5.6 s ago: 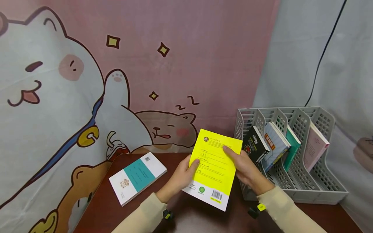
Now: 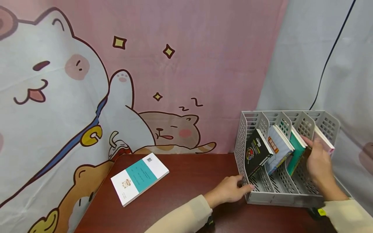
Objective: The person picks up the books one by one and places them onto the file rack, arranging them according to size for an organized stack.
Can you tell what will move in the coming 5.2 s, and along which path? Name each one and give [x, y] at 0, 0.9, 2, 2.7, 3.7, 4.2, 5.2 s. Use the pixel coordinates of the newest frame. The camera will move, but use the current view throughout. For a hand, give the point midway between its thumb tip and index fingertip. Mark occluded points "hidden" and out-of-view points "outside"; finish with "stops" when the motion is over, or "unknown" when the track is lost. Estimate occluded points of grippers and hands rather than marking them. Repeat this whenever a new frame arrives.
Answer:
white book with teal band: [140, 178] [140, 178] [140, 178] [141, 177] [144, 177] [152, 176] [177, 170]
left hand: [251, 181] [215, 168] [140, 175] [120, 179] [121, 180] [128, 175] [156, 168]

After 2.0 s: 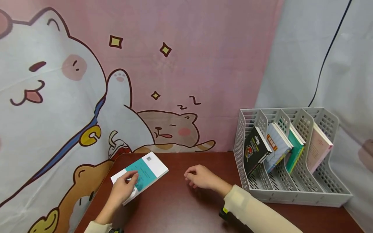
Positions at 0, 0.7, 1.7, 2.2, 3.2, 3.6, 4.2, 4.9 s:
white book with teal band: [140, 176] [140, 176] [143, 177] [152, 175] [176, 169] [190, 160] [202, 167] [196, 181]
left hand: [139, 174] [119, 178] [120, 179] [128, 174] [155, 167] [170, 160] [183, 159] [187, 162]
right hand: [187, 177] [170, 165] [168, 170] [175, 167] [197, 162] [214, 158] [226, 163] [218, 172]

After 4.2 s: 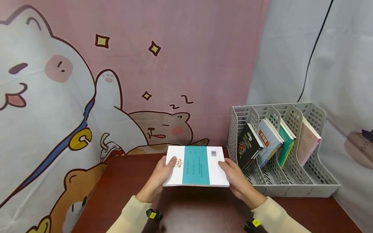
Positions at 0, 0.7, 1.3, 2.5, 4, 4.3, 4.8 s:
white book with teal band: [196, 166] [191, 181] [193, 180] [196, 155] [210, 163] [218, 161] [240, 160]
left hand: [177, 159] [181, 161] [183, 158] [188, 154] [199, 162] [198, 164] [203, 166]
right hand: [220, 161] [212, 170] [205, 171] [212, 158] [222, 147] [230, 145] [254, 146]

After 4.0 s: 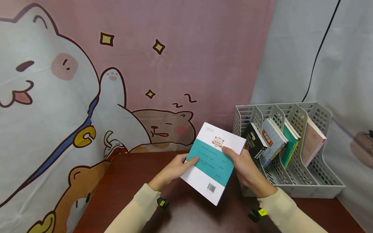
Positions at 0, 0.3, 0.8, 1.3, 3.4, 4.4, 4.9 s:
white book with teal band: [213, 162] [221, 160] [243, 160] [278, 168] hidden [322, 138] [318, 138]
left hand: [201, 161] [201, 162] [206, 165] [226, 169] [246, 169] stops
right hand: [225, 146] [234, 144] [257, 145] [292, 156] unknown

